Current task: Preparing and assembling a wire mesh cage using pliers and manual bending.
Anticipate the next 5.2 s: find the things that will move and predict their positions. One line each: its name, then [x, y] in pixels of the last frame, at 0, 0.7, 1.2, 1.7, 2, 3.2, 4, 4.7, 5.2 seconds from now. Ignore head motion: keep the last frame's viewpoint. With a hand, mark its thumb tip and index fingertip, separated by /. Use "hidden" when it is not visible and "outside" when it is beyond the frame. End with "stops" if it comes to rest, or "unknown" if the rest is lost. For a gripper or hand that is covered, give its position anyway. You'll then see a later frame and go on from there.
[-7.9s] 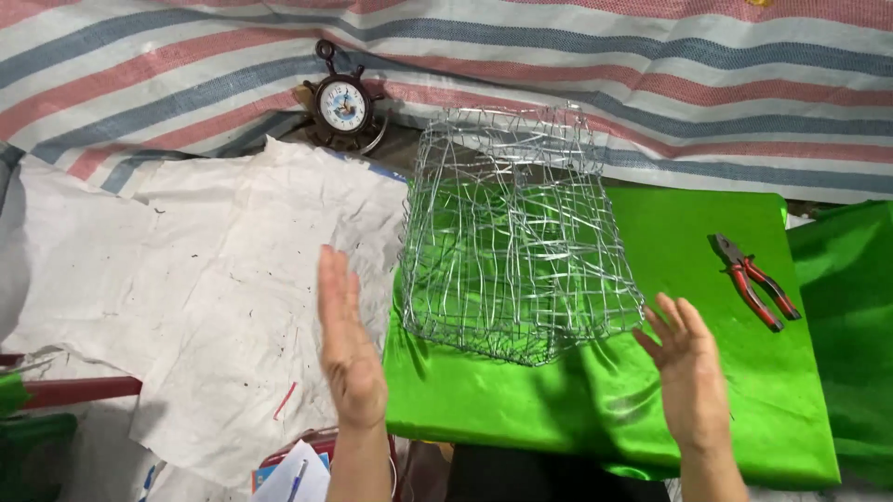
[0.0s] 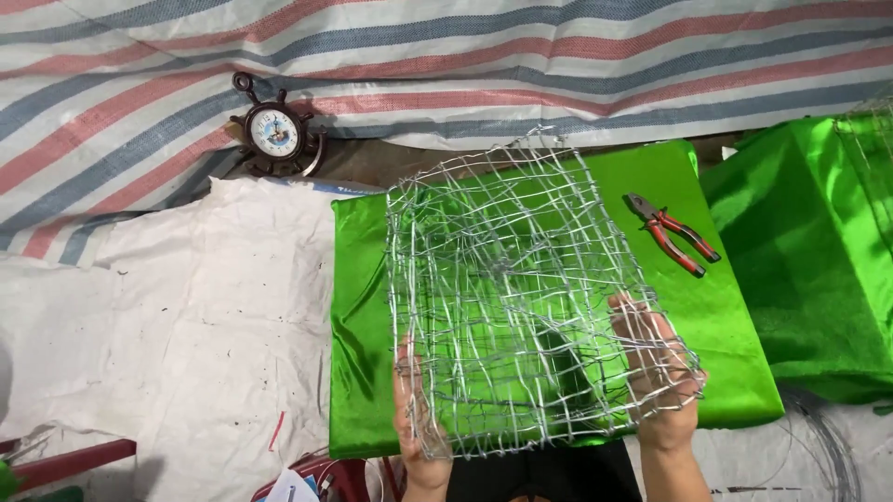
silver wire mesh cage: [527, 300] [537, 284] [529, 283] [536, 284] [540, 283] [515, 278] [529, 277] [534, 280] [506, 278]
left hand: [424, 422]/[391, 360] [424, 404]/[416, 346] [412, 383]/[425, 336] [412, 379]/[427, 343] [425, 389]/[419, 351] [457, 427]/[415, 378] [481, 411]/[418, 368] [460, 449]/[411, 370] [404, 389]/[406, 330]
right hand: [638, 328]/[607, 306] [661, 322]/[638, 295] [663, 336]/[636, 305] [657, 365]/[631, 316] [653, 377]/[629, 324] [654, 358]/[663, 338] [664, 335]/[626, 302] [673, 362]/[644, 323] [553, 486]/[603, 385]

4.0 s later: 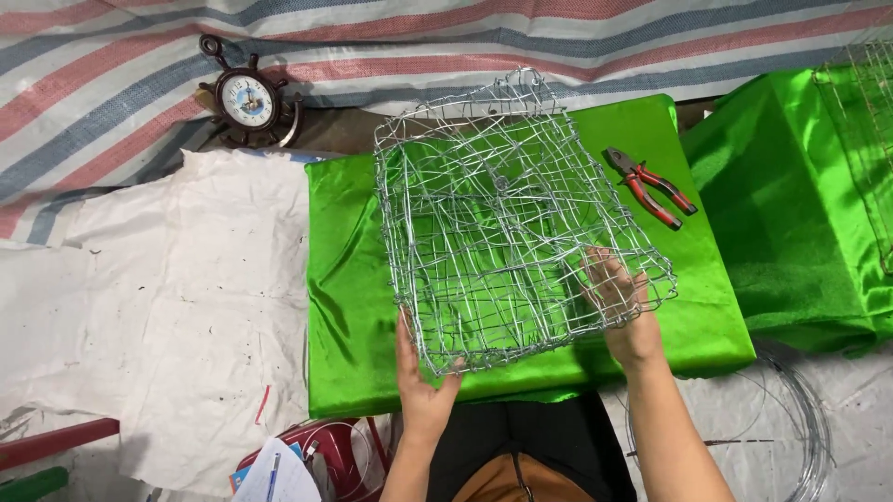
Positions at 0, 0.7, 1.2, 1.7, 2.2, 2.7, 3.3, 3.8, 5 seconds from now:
silver wire mesh cage: [508, 226] [522, 216] [483, 206] [485, 213] [505, 201] [515, 198] [471, 223] [452, 239] [445, 238]
left hand: [460, 359]/[396, 319] [437, 388]/[387, 316] [380, 335]/[383, 282] [371, 356]/[393, 287] [379, 318]/[397, 274] [440, 454]/[357, 357] [419, 387]/[336, 363] [400, 401]/[338, 381] [381, 389]/[335, 375]
right hand: [642, 279]/[606, 251] [649, 297]/[621, 262] [526, 409]/[575, 302] [475, 388]/[510, 315] [488, 368]/[529, 303] [482, 367]/[530, 304] [457, 407]/[446, 381] [590, 410]/[600, 383] [589, 369]/[587, 292]

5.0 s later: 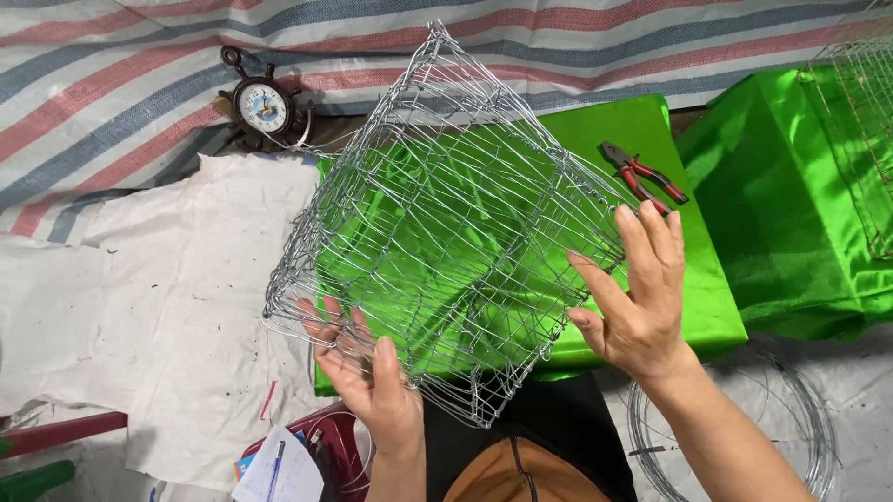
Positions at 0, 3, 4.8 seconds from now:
silver wire mesh cage: [446, 234] [481, 214] [481, 214]
red and black pliers: [639, 174] [658, 446] hidden
right hand: [570, 319]/[571, 255] [651, 429]/[651, 434] unknown

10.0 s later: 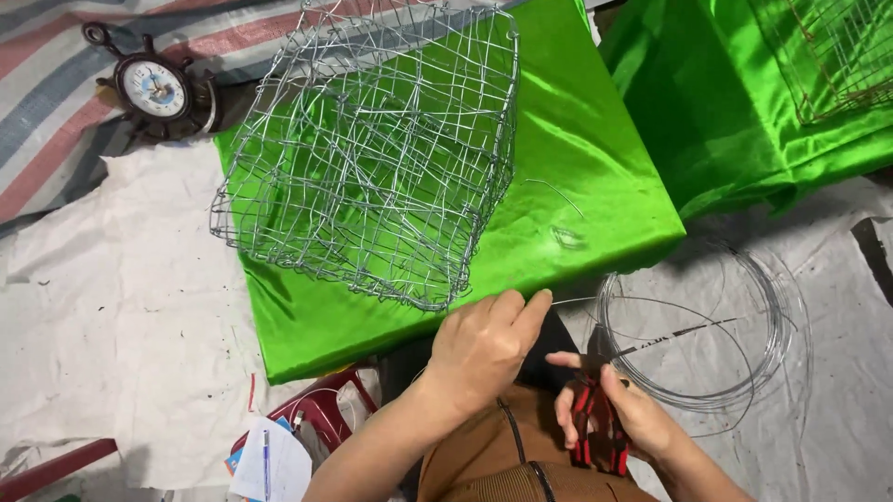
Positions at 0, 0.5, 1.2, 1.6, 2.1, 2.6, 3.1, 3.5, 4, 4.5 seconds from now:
red and black pliers: [597, 416] [592, 403] [610, 401] [618, 385] [588, 358] [590, 353] [602, 352] [631, 336] [635, 347] [629, 362]
length of silver wire: [572, 300] [567, 320] [565, 318] [563, 320] [528, 324] [523, 323] [518, 333] [487, 330] [499, 350] [476, 334]
left hand: [530, 307]/[542, 296] [521, 323]/[539, 314] [517, 326]/[535, 312] [521, 329]/[536, 314] [494, 340]/[503, 322] [487, 339]/[498, 321] [477, 349]/[486, 331] [438, 373]/[449, 341] [419, 387]/[437, 363] [411, 363]/[430, 344]
right hand: [604, 374]/[550, 362] [599, 409]/[576, 410] [615, 414]/[595, 419] [616, 396]/[624, 424] [586, 371]/[589, 404] [593, 360]/[574, 386] [599, 362]/[599, 343] [627, 355]/[592, 316] [620, 362]/[598, 333] [602, 385]/[602, 370]

